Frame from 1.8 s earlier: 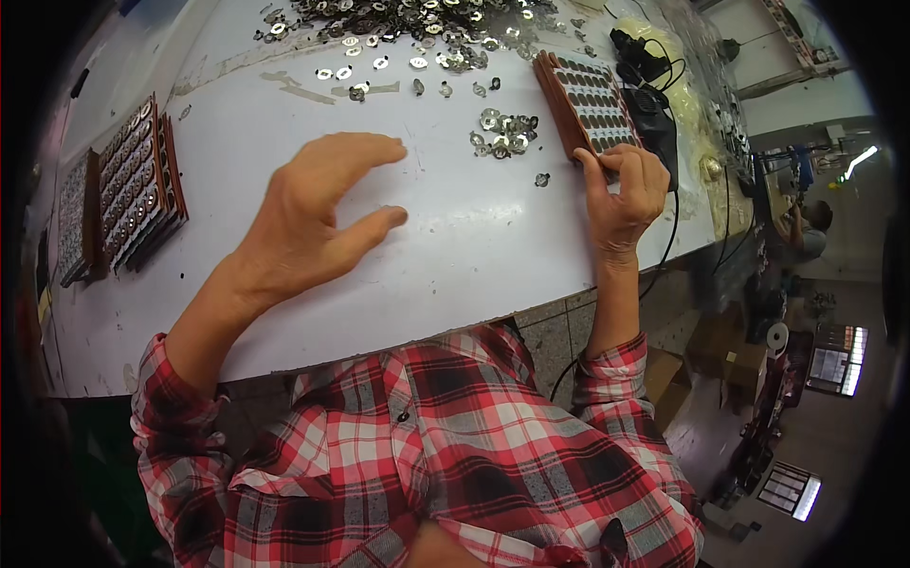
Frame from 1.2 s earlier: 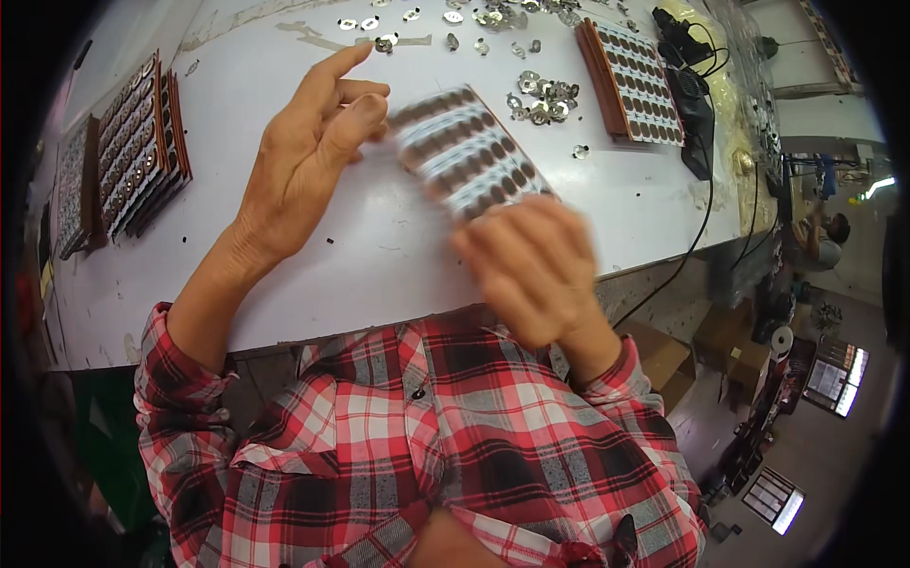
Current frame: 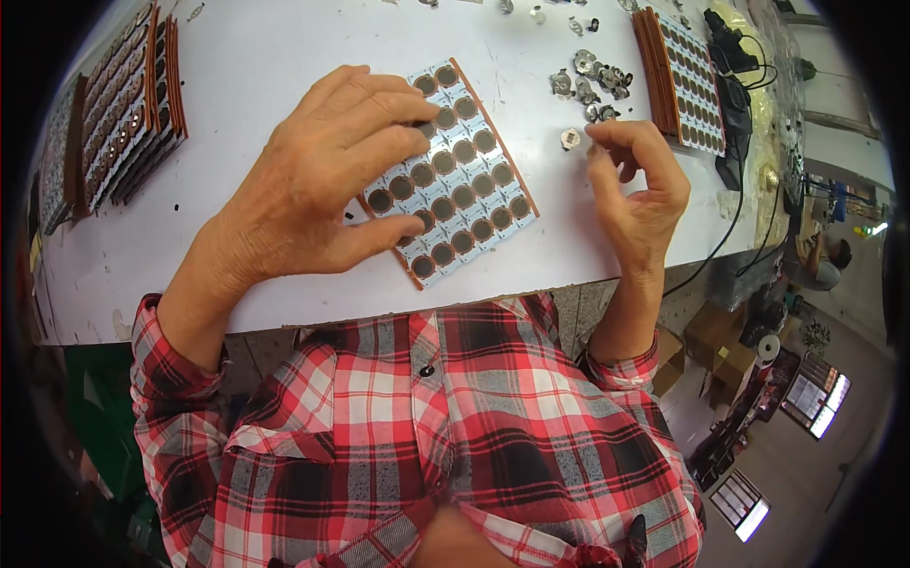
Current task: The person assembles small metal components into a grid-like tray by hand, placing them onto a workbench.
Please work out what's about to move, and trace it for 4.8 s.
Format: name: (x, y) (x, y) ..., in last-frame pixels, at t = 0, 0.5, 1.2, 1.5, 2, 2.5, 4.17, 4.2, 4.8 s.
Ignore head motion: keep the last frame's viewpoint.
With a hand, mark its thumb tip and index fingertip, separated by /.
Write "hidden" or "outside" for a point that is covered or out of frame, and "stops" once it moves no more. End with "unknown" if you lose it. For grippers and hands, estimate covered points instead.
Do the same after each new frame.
circuit board panel with round pads: (444, 173) (431, 168) (480, 187) (477, 189) (478, 191) (483, 199) (491, 181) (490, 180) (481, 190)
small round metal clip: (572, 138) (576, 140) (440, 138) (407, 150) (412, 148) (407, 161) (395, 144) stops
small round metal clip: hidden hidden hidden hidden hidden hidden (522, 38) (504, 50) (438, 134)
left hand: (392, 215)/(420, 149) (424, 293)/(445, 230) (470, 291)/(501, 243) (471, 290)/(505, 246) (468, 306)/(505, 255) (466, 301)/(506, 252) (460, 285)/(486, 254) (460, 285)/(487, 253) (462, 296)/(493, 260)
right hand: (598, 151)/(593, 130) (578, 149)/(591, 137) (459, 136)/(443, 122) (434, 142)/(422, 135) (444, 136)/(430, 129) (436, 149)/(425, 142) (532, 40)/(522, 26) (522, 48)/(512, 36) (451, 131)/(445, 116)

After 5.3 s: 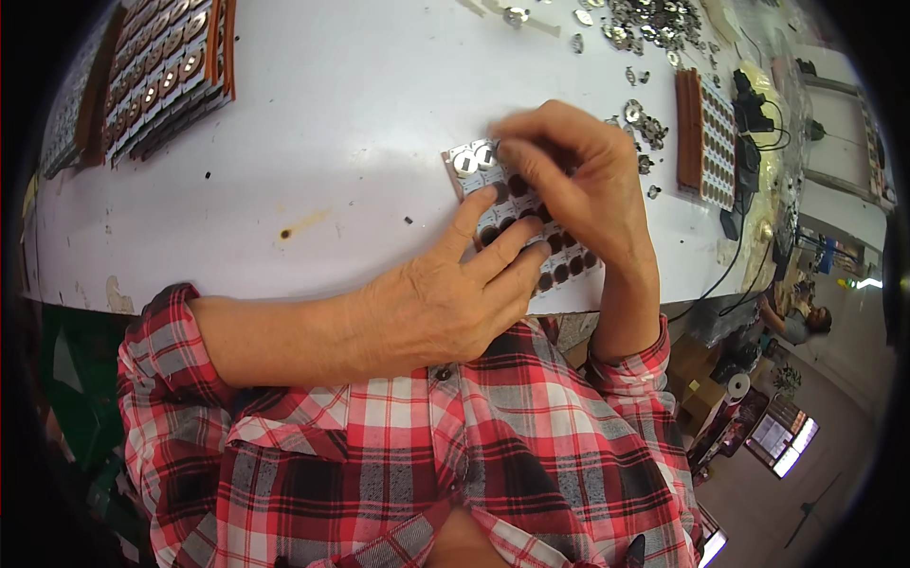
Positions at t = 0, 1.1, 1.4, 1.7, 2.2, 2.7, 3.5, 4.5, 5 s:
right hand: (510, 150)/(499, 134) (530, 154)/(515, 120) (539, 149)/(515, 120) (532, 155)/(511, 134) (532, 145)/(537, 118) (530, 150)/(525, 136) (525, 149)/(517, 129) (525, 146)/(521, 134) (621, 144)/(627, 124)

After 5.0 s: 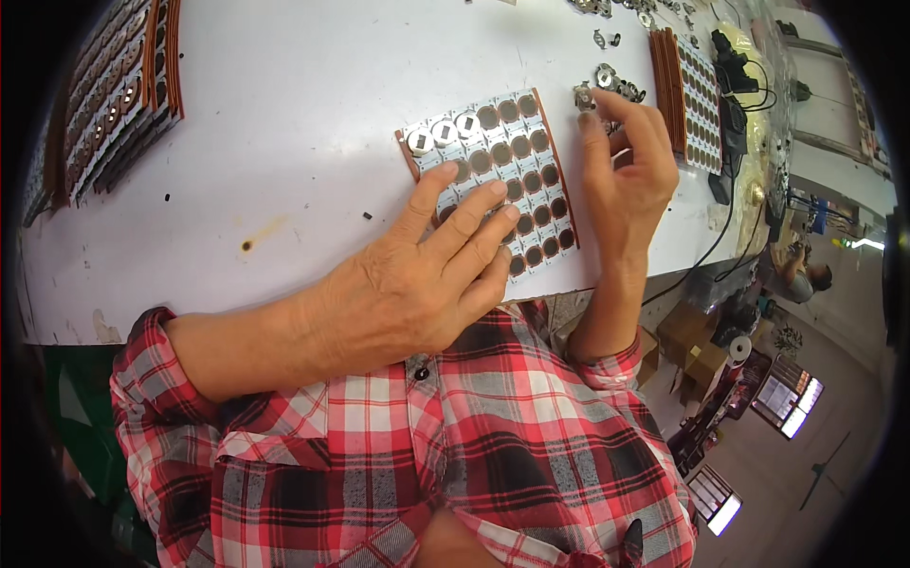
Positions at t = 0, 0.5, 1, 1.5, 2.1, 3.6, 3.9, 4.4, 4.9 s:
circuit board panel with round pads: (496, 185) (497, 186) (496, 188) (496, 187) (496, 187) (496, 187) (491, 186) (487, 191) (479, 191)
small round metal clip: hidden hidden (608, 82) (604, 83) (562, 122) (487, 119) stops
right hand: (592, 112)/(596, 90) (593, 98)/(598, 85) (608, 81)/(606, 68) (613, 80)/(611, 76) (575, 106)/(556, 90) (502, 124)/(499, 100) (496, 127)/(498, 105) (495, 130)/(499, 117) (497, 126)/(492, 100)

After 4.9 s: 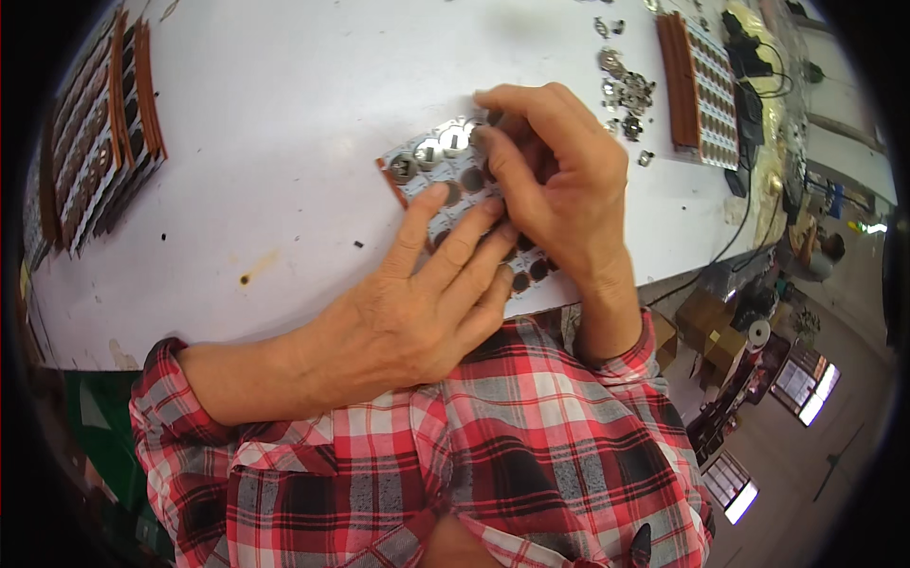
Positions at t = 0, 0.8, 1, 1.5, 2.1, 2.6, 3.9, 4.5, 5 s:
circuit board panel with round pads: (481, 202) (497, 196) (494, 195) (497, 194) (500, 194) (492, 198) (497, 208) (485, 227) (485, 227)
small round metal clip: (402, 169) (402, 169) (402, 169) (402, 169) (402, 169) (402, 169) (415, 153) (422, 144) (422, 144)
small round metal clip: (428, 155) (428, 155) (428, 155) (428, 155) (428, 155) (428, 155) (442, 145) (449, 142) (449, 142)
small round metal clip: (454, 142) (454, 142) (454, 142) (454, 142) (454, 142) (454, 142) (469, 138) stops
small round metal clip: (476, 133) (481, 130) (481, 130) (481, 130) (481, 130) (481, 130) (494, 132) (499, 138) (499, 138)
small round metal clip: hidden (568, 136) (533, 123) (522, 113) (515, 118) (503, 116) (517, 126) (521, 138) (521, 138)
small round metal clip: hidden hidden hidden hidden hidden hidden (622, 185) (486, 218) (501, 225)
small round metal clip: hidden hidden hidden hidden hidden hidden (614, 183) (476, 214) (487, 228)
right hand: (496, 131)/(487, 105) (584, 125)/(571, 104) (539, 127)/(532, 101) (523, 119)/(521, 98) (521, 122)/(515, 106) (627, 120)/(629, 105) (638, 175)/(625, 159) (497, 221)/(512, 185) (516, 222)/(502, 191)

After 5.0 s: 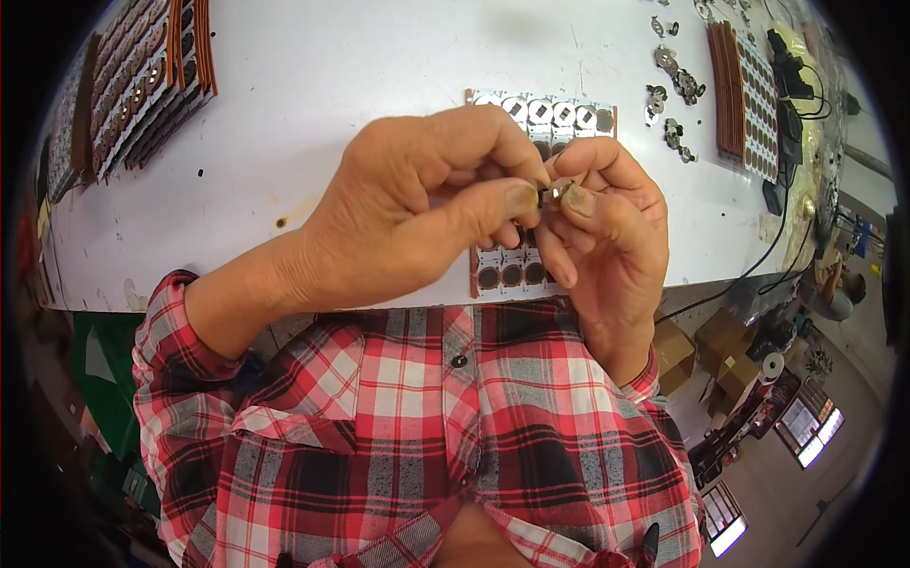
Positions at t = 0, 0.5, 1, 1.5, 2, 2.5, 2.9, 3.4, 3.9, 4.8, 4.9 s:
circuit board panel with round pads: (540, 196) (540, 196) (540, 196) (561, 199) (528, 183) (523, 180) (523, 178) (524, 183) (530, 199) stops
small round metal clip: (488, 104) (503, 103) (514, 103) (524, 103) (478, 123) (440, 142) stops
small round metal clip: (513, 108) (513, 108) (513, 108) (550, 112) (505, 119) (462, 128) stops
small round metal clip: (539, 111) (539, 111) (539, 111) (574, 119) (455, 150) (486, 114) (486, 122) stops
small round metal clip: (563, 114) (563, 114) (563, 114) (594, 127) (467, 126) (513, 102) stops
small round metal clip: (584, 116) (584, 116) (584, 116) (616, 137) (489, 109) (527, 89) (524, 100) stops
small round metal clip: (559, 192) (545, 175) (508, 215) (634, 149) (623, 139) (574, 82) (556, 86) stops
small round metal clip: (543, 195) (523, 170) hidden hidden hidden hidden hidden hidden hidden (546, 150) (559, 146)
left hand: (525, 193)/(526, 191) (507, 175)/(519, 169) (484, 138)/(494, 124) (499, 242)/(504, 225) (503, 240)/(498, 232) (493, 231)/(494, 217) (495, 231)/(493, 221) (501, 231)/(505, 215) (523, 215)/(530, 205) (522, 160)/(539, 125) (510, 165)/(528, 130)
right hand: (571, 194)/(560, 162) (526, 187)/(543, 158) (511, 209)/(525, 193) (641, 160)/(649, 147) (630, 135)/(626, 113) (577, 82)/(574, 61) (565, 87)/(564, 72) (565, 93)/(557, 77) (605, 135)/(610, 100) (572, 152)/(561, 132) (587, 143)/(574, 122)

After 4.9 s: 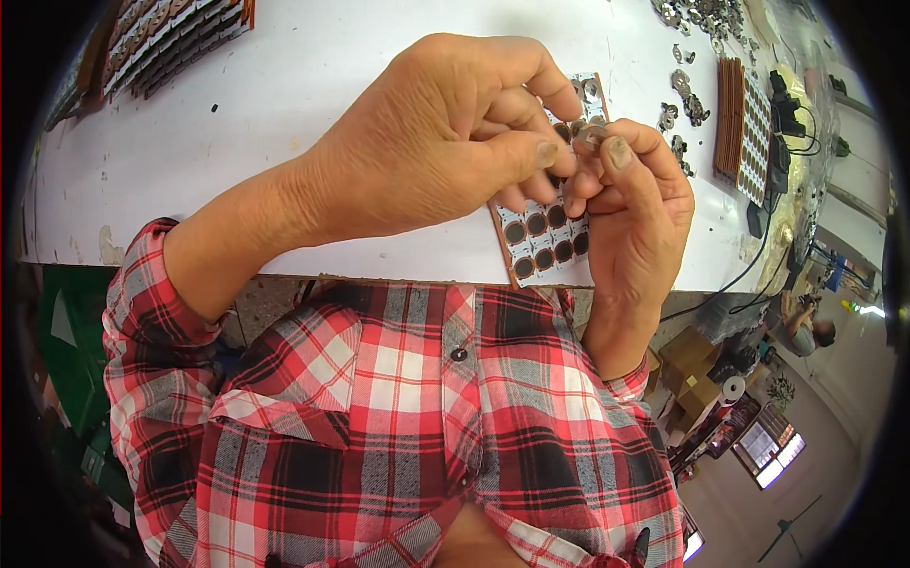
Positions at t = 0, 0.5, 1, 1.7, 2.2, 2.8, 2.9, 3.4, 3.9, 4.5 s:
small round metal clip: (591, 138) (591, 156) (498, 156) (502, 162) (488, 160) (496, 153) stops
small round metal clip: hidden hidden hidden hidden hidden (665, 126) (669, 125) (665, 118) (652, 125) (633, 95)
left hand: (542, 149)/(560, 120) (497, 160)/(544, 92) (481, 121)/(513, 100) (494, 110)/(525, 95) (498, 148)/(543, 88) (455, 126)/(525, 99) (454, 124)/(528, 98) (443, 124)/(530, 97) (438, 127)/(523, 100) (443, 115)/(536, 87)
right hand: (612, 141)/(602, 121) (608, 151)/(580, 115) (518, 167)/(516, 147) (525, 165)/(519, 146) (505, 161)/(502, 152) (664, 142)/(668, 128) (670, 137)/(671, 126) (678, 122)/(679, 114) (663, 126)/(670, 116) (640, 117)/(657, 104)

